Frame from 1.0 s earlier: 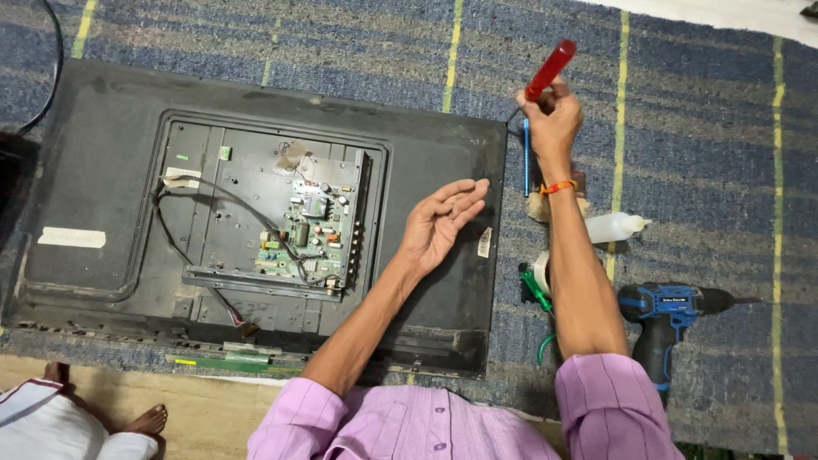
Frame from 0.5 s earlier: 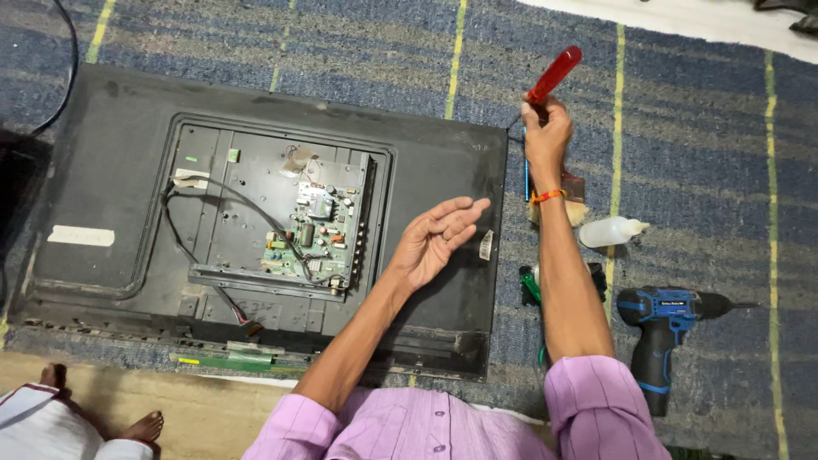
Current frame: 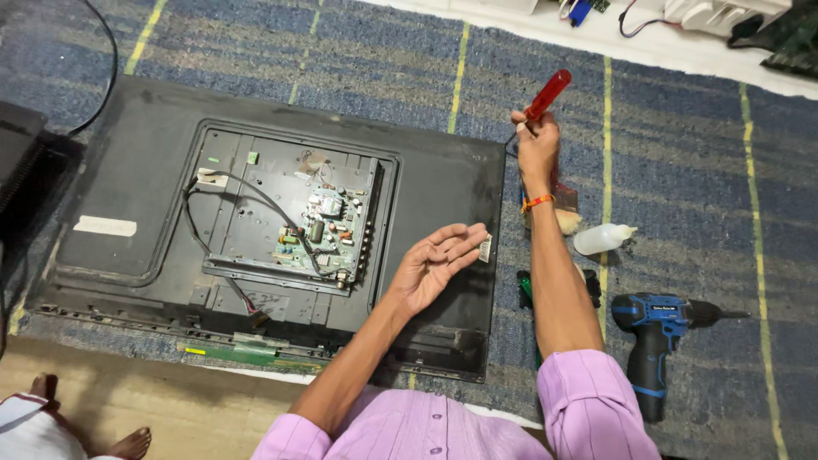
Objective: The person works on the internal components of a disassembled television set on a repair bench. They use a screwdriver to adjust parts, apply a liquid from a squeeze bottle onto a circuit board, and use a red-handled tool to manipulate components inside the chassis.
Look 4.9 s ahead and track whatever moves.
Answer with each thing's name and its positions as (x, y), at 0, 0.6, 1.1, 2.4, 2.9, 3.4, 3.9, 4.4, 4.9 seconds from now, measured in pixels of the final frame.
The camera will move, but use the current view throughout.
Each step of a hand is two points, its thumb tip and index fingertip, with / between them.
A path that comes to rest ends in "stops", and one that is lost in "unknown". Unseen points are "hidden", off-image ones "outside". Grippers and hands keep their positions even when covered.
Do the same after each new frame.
red-handled screwdriver: (538, 107) (552, 152) (505, 130) (471, 130) (433, 92) (434, 95) (421, 85) (427, 91) (420, 92)
left hand: (444, 250)/(461, 230) (439, 252)/(458, 253) (374, 296)/(394, 292) (280, 252)/(307, 254) (249, 269)/(274, 270) (260, 267)/(285, 270) (261, 268)/(289, 270) stops
right hand: (519, 114)/(526, 97) (525, 151)/(535, 151) (495, 131)/(508, 126) (443, 128)/(465, 104) (420, 86)/(451, 44) (432, 72)/(459, 68) (421, 84)/(431, 81) (426, 79)/(445, 90) (421, 85)/(423, 86)

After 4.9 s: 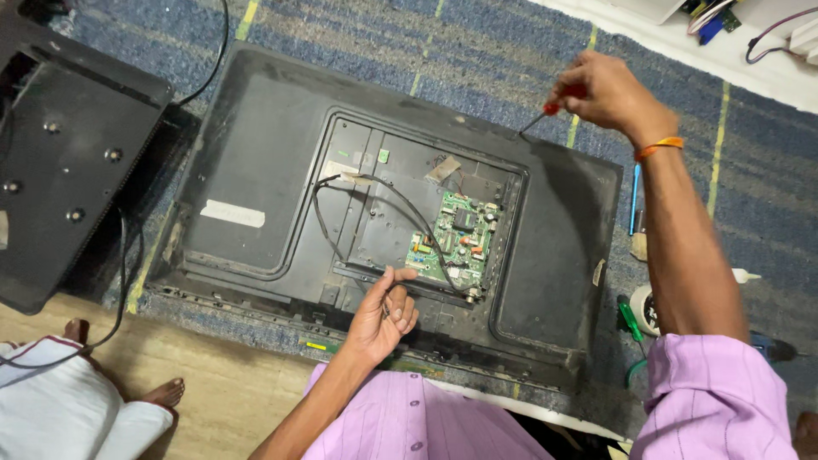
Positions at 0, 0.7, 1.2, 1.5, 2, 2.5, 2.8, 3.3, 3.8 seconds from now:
red-handled screwdriver: (556, 103) (563, 90) (579, 117) (574, 99) (525, 118) (527, 117) (523, 107) (517, 104) (524, 109)
left hand: (385, 270)/(412, 275) (383, 271)/(410, 276) (385, 269)/(412, 274) (391, 266)/(418, 272) (383, 266)/(411, 270) (373, 268)/(404, 269) (374, 287)/(405, 285) (364, 319)/(393, 311) (308, 272)/(340, 268)
right hand: (561, 97)/(559, 97) (536, 103)/(553, 88) (546, 108)/(569, 92) (550, 99)/(559, 99) (518, 125)/(530, 121) (513, 122)/(526, 109) (514, 114)/(531, 113) (501, 114)/(525, 107) (509, 114)/(533, 107)

